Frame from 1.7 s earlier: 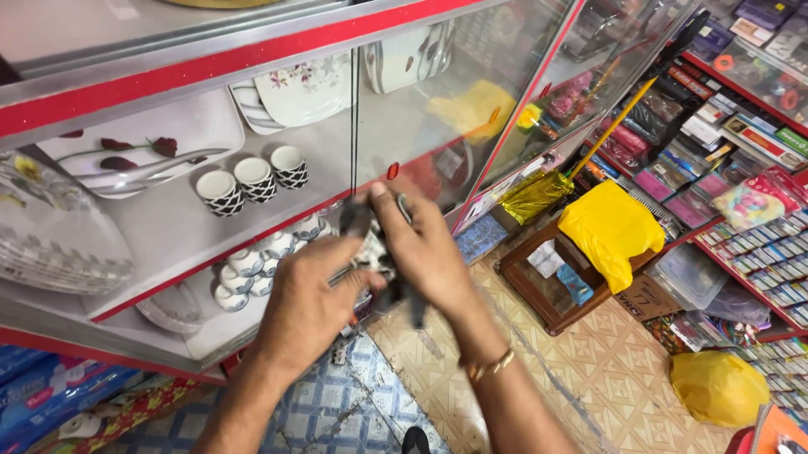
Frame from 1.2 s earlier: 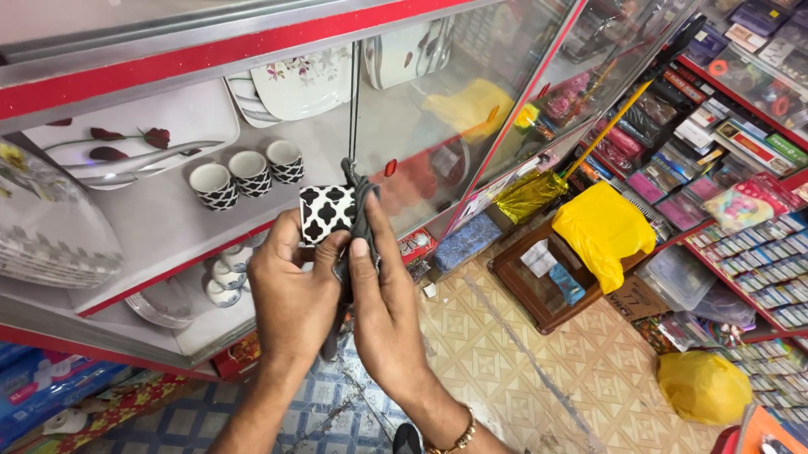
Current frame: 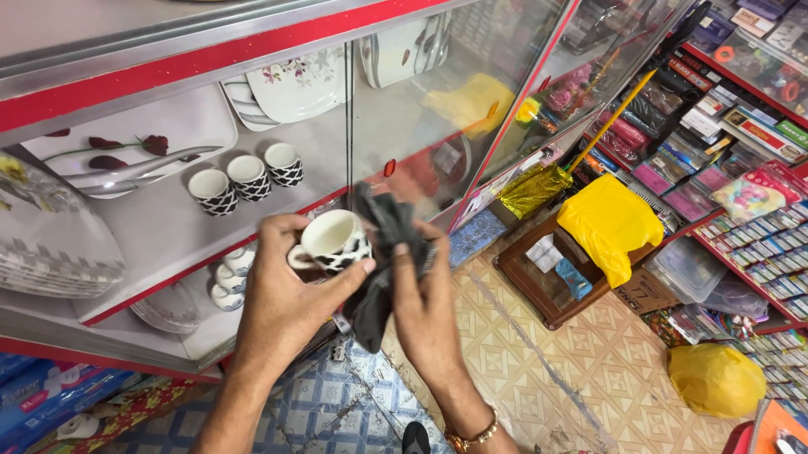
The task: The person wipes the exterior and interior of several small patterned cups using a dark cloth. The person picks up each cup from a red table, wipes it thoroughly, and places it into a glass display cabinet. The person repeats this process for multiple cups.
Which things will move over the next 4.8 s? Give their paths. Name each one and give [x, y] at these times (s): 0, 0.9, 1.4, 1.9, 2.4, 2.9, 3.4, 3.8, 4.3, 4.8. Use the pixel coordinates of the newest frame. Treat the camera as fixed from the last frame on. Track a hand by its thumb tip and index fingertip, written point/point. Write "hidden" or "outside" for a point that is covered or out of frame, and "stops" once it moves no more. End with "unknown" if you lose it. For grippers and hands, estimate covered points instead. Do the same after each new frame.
dark grey cloth: [385, 259] [372, 321] [239, 265] [229, 245] [213, 257] [237, 233] [268, 227] [262, 229] [250, 237] [223, 249]
black-and-white patterned cup: [333, 242] [331, 250] [192, 230] [181, 208] [174, 219] [166, 221] [158, 223] [158, 223] [168, 221] [177, 220]
black-and-white patterned cup: [212, 192] [212, 192] [212, 192] [208, 187] [199, 200] [199, 203] [202, 204] stops
left hand: [368, 265]/[317, 224] [322, 263]/[326, 229] [221, 236]/[180, 209] [199, 237]/[161, 193] [188, 239]/[154, 202] [212, 216]/[169, 169] [253, 198]/[256, 163] [252, 199]/[248, 174] [205, 218]/[193, 188] [164, 238]/[151, 204]
right hand: [401, 249]/[405, 221] [359, 264]/[353, 278] [259, 273]/[245, 235] [250, 245]/[226, 182] [236, 248]/[207, 197] [254, 231]/[252, 170] [295, 217]/[290, 161] [289, 223]/[283, 169] [278, 230]/[252, 180] [244, 242]/[222, 189]

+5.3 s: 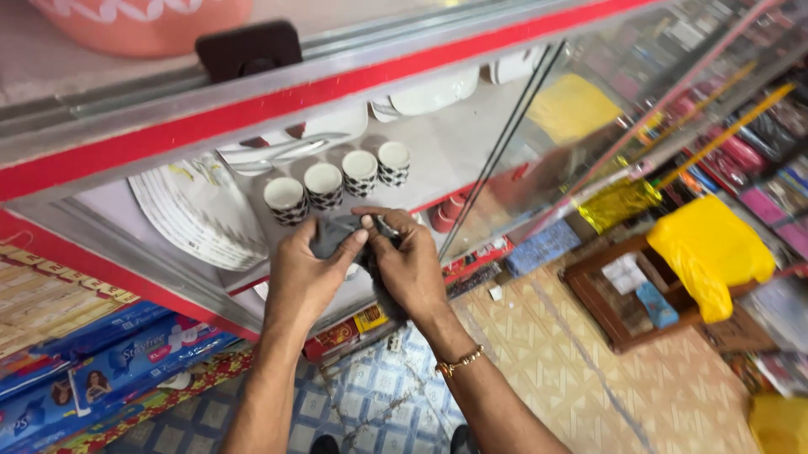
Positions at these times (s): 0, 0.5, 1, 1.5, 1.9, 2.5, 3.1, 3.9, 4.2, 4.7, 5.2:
dark grey cloth: [343, 238] [483, 300] outside outside outside outside outside outside [674, 443] [606, 348] [547, 320]
black-and-white patterned cup: hidden hidden hidden hidden hidden outside outside [596, 439] [620, 435] [556, 358] [499, 364]
left hand: [363, 232]/[348, 223] [470, 297]/[480, 259] outside outside outside outside outside [607, 452]/[602, 422] [637, 446]/[624, 411] [594, 359]/[569, 331] [518, 351]/[503, 323]
right hand: [364, 220]/[355, 213] [559, 295]/[528, 260] outside outside outside outside outside outside [706, 442]/[686, 408] [625, 348]/[615, 316] [553, 323]/[548, 297]

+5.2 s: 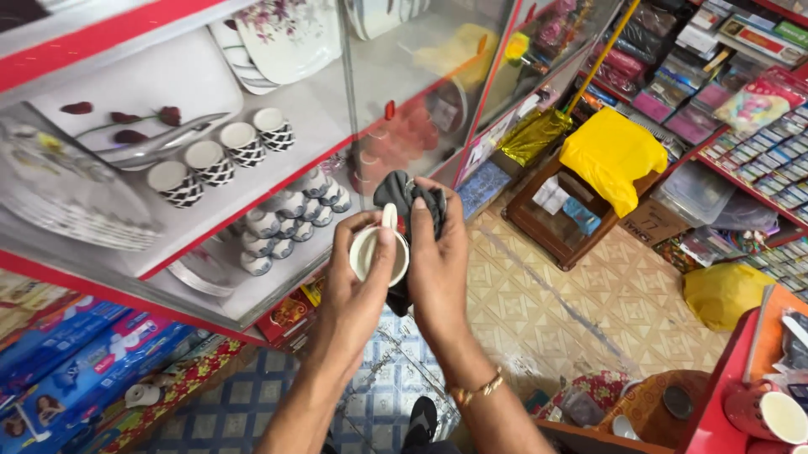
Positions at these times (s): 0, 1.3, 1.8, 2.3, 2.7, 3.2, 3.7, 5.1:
dark grey cloth: [410, 208] [341, 182] [396, 225] [342, 190] [315, 156] [318, 169] [311, 150] [320, 157]
black-and-white patterned cup: [379, 255] [314, 236] [363, 214] [339, 236] [324, 232] [343, 253] [325, 229] [330, 223]
left hand: [384, 235]/[381, 225] [294, 209]/[319, 201] [364, 194]/[348, 190] [302, 211]/[340, 204] [283, 204]/[322, 207] [312, 221]/[337, 235] [286, 204]/[320, 207] [306, 193]/[339, 183]
right hand: [413, 208]/[408, 190] [339, 178]/[327, 146] [408, 208]/[397, 196] [352, 209]/[338, 169] [332, 182]/[315, 143] [336, 173]/[319, 164] [324, 154]/[306, 138] [350, 173]/[342, 140]

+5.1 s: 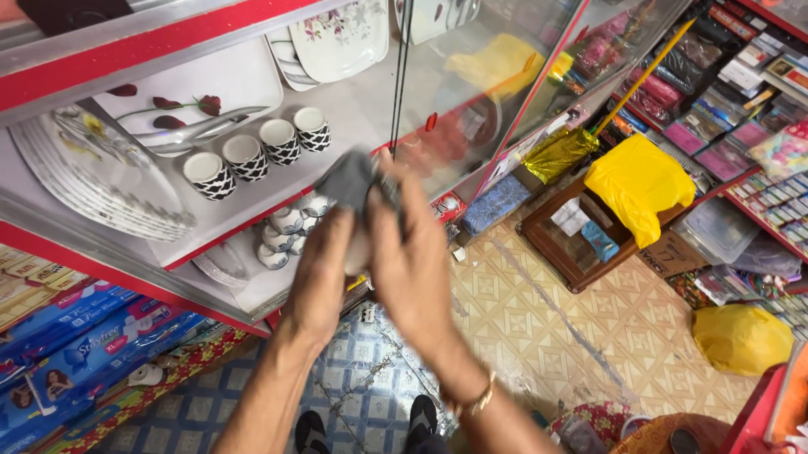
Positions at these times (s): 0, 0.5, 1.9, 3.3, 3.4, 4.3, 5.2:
dark grey cloth: [356, 184] [380, 188] [394, 215] [389, 193] [391, 196] [381, 185] [417, 223]
black-and-white patterned cup: [356, 248] [351, 226] [371, 234] [376, 235] [367, 237] [396, 240] [393, 197]
left hand: [336, 217]/[368, 208] [311, 201]/[358, 188] [361, 241]/[375, 213] [393, 242]/[398, 243] [384, 240]/[383, 240] [384, 259]/[398, 255] [411, 235]/[354, 169]
right hand: [384, 204]/[379, 169] [391, 193]/[382, 157] [420, 220]/[412, 190] [404, 201]/[408, 196] [401, 202]/[414, 208] [400, 182]/[398, 188] [444, 175]/[422, 170]

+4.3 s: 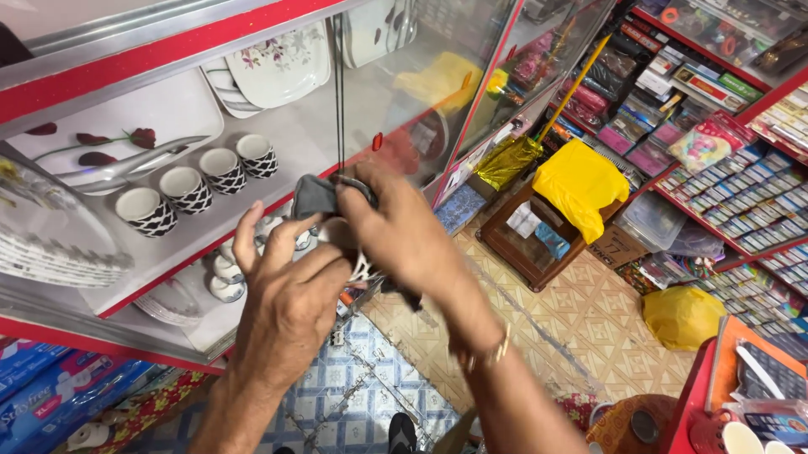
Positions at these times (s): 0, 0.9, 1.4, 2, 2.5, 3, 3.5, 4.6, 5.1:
dark grey cloth: [331, 199] [370, 233] [382, 228] [304, 253] [314, 266] [316, 264] [354, 264] [336, 234] [382, 187]
black-and-white patterned cup: [350, 252] [341, 210] [280, 203] [271, 216] [292, 233] [309, 243] [314, 220] [286, 214] [347, 250]
left hand: [339, 272]/[352, 267] [362, 245]/[298, 186] [267, 225]/[258, 179] [215, 191]/[281, 184] [244, 212]/[294, 212] [276, 211]/[317, 226] [333, 231]/[318, 187] [272, 208]/[270, 191] [326, 234]/[359, 239]
right hand: [349, 195]/[348, 201] [392, 185]/[370, 182] [389, 237]/[390, 213] [323, 296]/[291, 241] [298, 282]/[293, 253] [321, 261]/[326, 279] [343, 235]/[336, 256] [359, 250]/[357, 237] [382, 199]/[381, 163]

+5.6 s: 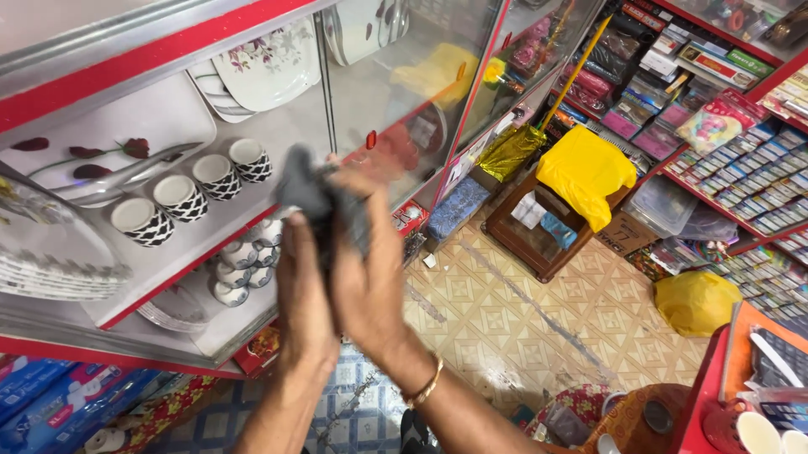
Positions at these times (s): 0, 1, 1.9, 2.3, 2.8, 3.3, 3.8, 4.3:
dark grey cloth: [322, 202] [363, 206] [324, 262] [352, 264] [367, 219] [357, 177] [381, 187] [384, 169]
black-and-white patterned cup: [303, 233] [336, 235] [312, 243] [318, 253] [312, 229] [333, 222] [339, 200] [332, 217]
left hand: [288, 222]/[310, 192] [324, 227]/[327, 198] [286, 220]/[318, 234] [301, 235]/[334, 217] [298, 227]/[334, 226] [308, 199]/[323, 202] [354, 213]/[340, 168] [352, 233]/[339, 202]
right hand: [342, 213]/[329, 180] [374, 235]/[381, 208] [334, 286]/[314, 263] [321, 281]/[320, 283] [352, 219]/[364, 182] [357, 192]/[335, 189] [374, 208]/[363, 214] [358, 197]/[354, 170]

